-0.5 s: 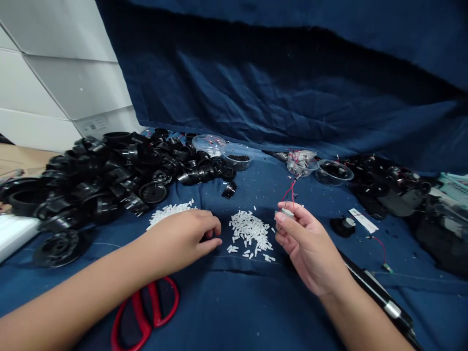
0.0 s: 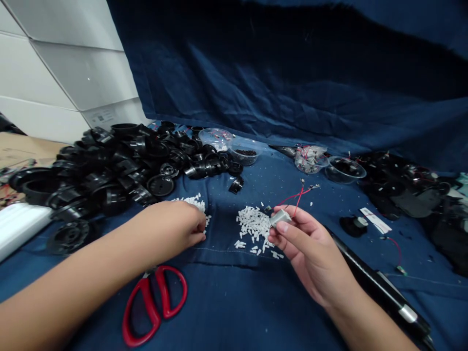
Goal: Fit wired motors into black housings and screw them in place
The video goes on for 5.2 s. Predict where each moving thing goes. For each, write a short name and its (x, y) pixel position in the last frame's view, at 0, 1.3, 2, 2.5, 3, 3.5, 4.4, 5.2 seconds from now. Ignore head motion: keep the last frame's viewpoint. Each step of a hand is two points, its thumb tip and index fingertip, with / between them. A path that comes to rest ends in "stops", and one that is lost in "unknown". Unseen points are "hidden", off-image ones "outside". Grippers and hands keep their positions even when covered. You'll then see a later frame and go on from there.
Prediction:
small silver motor with red wires: (280, 219) (270, 282) (261, 297) (259, 299) (262, 308) (260, 309) (257, 304) (258, 304)
left hand: (200, 236)/(197, 238) (249, 309)/(248, 307) (249, 306)/(243, 313) (248, 311)/(247, 314) (250, 313)/(249, 319) (246, 320)/(244, 324) (246, 311)/(244, 318) (248, 314)/(241, 332)
right hand: (279, 221)/(277, 210) (266, 291)/(272, 283) (255, 307)/(257, 291) (257, 313)/(258, 291) (259, 317)/(257, 309) (257, 320)/(255, 305) (251, 322)/(248, 305) (249, 323)/(253, 311)

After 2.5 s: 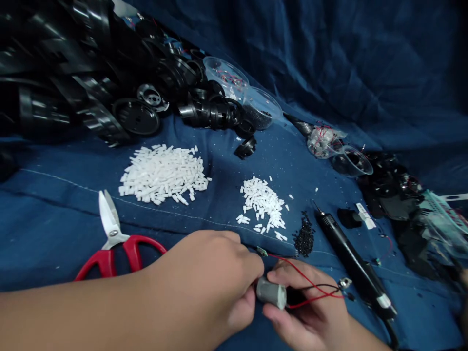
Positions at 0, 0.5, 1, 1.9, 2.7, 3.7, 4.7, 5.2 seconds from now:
small silver motor with red wires: (271, 292) (270, 300) (269, 302) (264, 295) (264, 294) (266, 295) (264, 297) (276, 307)
left hand: (246, 295)/(244, 298) (245, 296)/(245, 303) (241, 304)/(242, 312) (242, 294)/(240, 302) (244, 298)/(235, 318) (248, 300)/(241, 307) (241, 299)/(238, 302) (273, 308)/(283, 295)
right hand: (267, 308)/(271, 283) (263, 308)/(267, 304) (261, 311)/(267, 299) (255, 315)/(254, 295) (251, 315)/(257, 300) (257, 307)/(255, 287) (252, 310)/(253, 293) (259, 318)/(266, 311)

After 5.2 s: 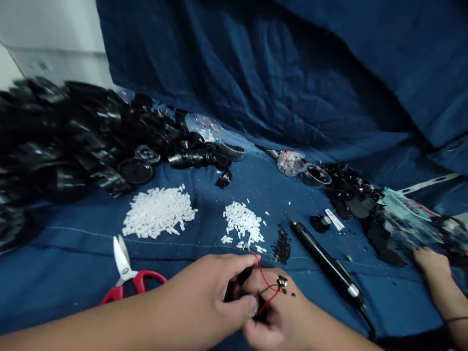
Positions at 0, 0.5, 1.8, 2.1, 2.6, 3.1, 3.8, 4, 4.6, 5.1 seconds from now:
small silver motor with red wires: (257, 305) (247, 302) hidden (295, 210) (384, 122) hidden hidden hidden hidden hidden
round black plastic housing: (224, 178) (224, 178) (224, 178) (227, 161) (269, 110) (274, 86) (304, 121) (329, 127) (330, 119) hidden
left hand: (252, 302)/(261, 293) (252, 321)/(260, 253) (261, 279)/(261, 258) (248, 170)/(237, 167) (334, 35)/(300, 93) unknown
right hand: (247, 320)/(251, 312) (236, 306)/(235, 293) (219, 296)/(238, 288) (296, 201)/(285, 214) (434, 108)/(353, 123) unknown

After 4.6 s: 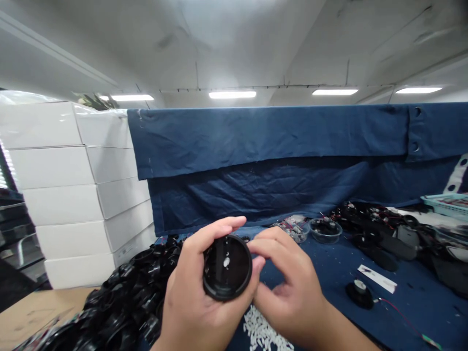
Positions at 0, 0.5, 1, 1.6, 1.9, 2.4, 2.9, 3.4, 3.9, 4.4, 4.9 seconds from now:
round black plastic housing: (227, 266) (240, 297) (244, 293) outside outside outside stops
black electric screwdriver: (373, 344) (373, 344) (373, 344) (373, 344) (373, 344) outside outside outside outside outside outside
small white plastic shaft sleeve: (227, 261) (237, 288) (241, 285) (293, 333) outside outside stops
tiny black screw: hidden hidden hidden hidden hidden hidden hidden hidden (328, 336) (337, 350) outside
left hand: (256, 258)/(228, 230) (267, 290)/(243, 249) (271, 280)/(241, 244) outside outside/(369, 349) outside (333, 315)/(331, 322) (318, 338)/(317, 344) (323, 335)/(327, 341) (327, 346)/(339, 349) (327, 350)/outside
right hand: (247, 270)/(242, 260) (244, 282)/(218, 280) (241, 284)/(225, 289) outside outside outside outside outside outside outside outside

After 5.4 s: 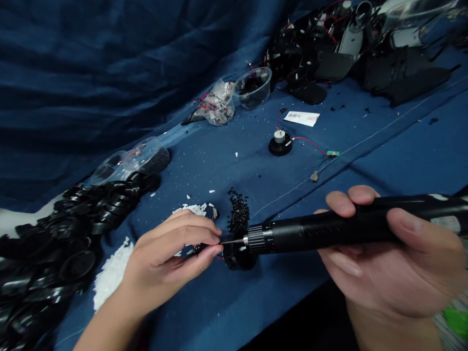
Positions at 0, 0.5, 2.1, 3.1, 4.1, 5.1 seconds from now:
black electric screwdriver: (351, 226) (366, 225) hidden (368, 211) (362, 226) (360, 227)
tiny black screw: (222, 243) (242, 242) hidden hidden hidden hidden
tiny black screw: hidden hidden hidden (231, 220) (236, 236) (240, 243)
left hand: (217, 244)/(225, 247) (248, 288)/(238, 225) (253, 289)/(252, 238) (225, 222)/(231, 220) (226, 235)/(236, 230) (235, 247)/(241, 249)
right hand: (396, 212)/(363, 199) (420, 207)/(378, 198) unknown

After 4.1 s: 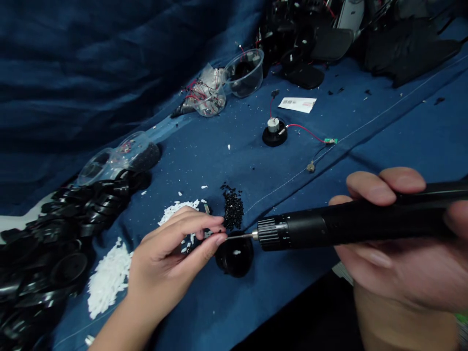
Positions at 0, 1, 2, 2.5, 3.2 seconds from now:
round black plastic housing: (235, 254) (235, 254) (233, 257) (233, 257) (225, 260)
black electric screwdriver: (362, 219) (359, 221) (350, 239) (344, 240) (383, 200)
tiny black screw: (227, 235) (230, 242) (235, 259) hidden hidden
left hand: (217, 234)/(225, 228) (226, 246)/(230, 250) (244, 288)/(243, 233) (245, 289)/(243, 234) (246, 296)/(236, 239)
right hand: (467, 205)/(406, 187) outside/(402, 190) (407, 240)/(364, 219) (397, 242)/(356, 222) (420, 178)/(378, 177)

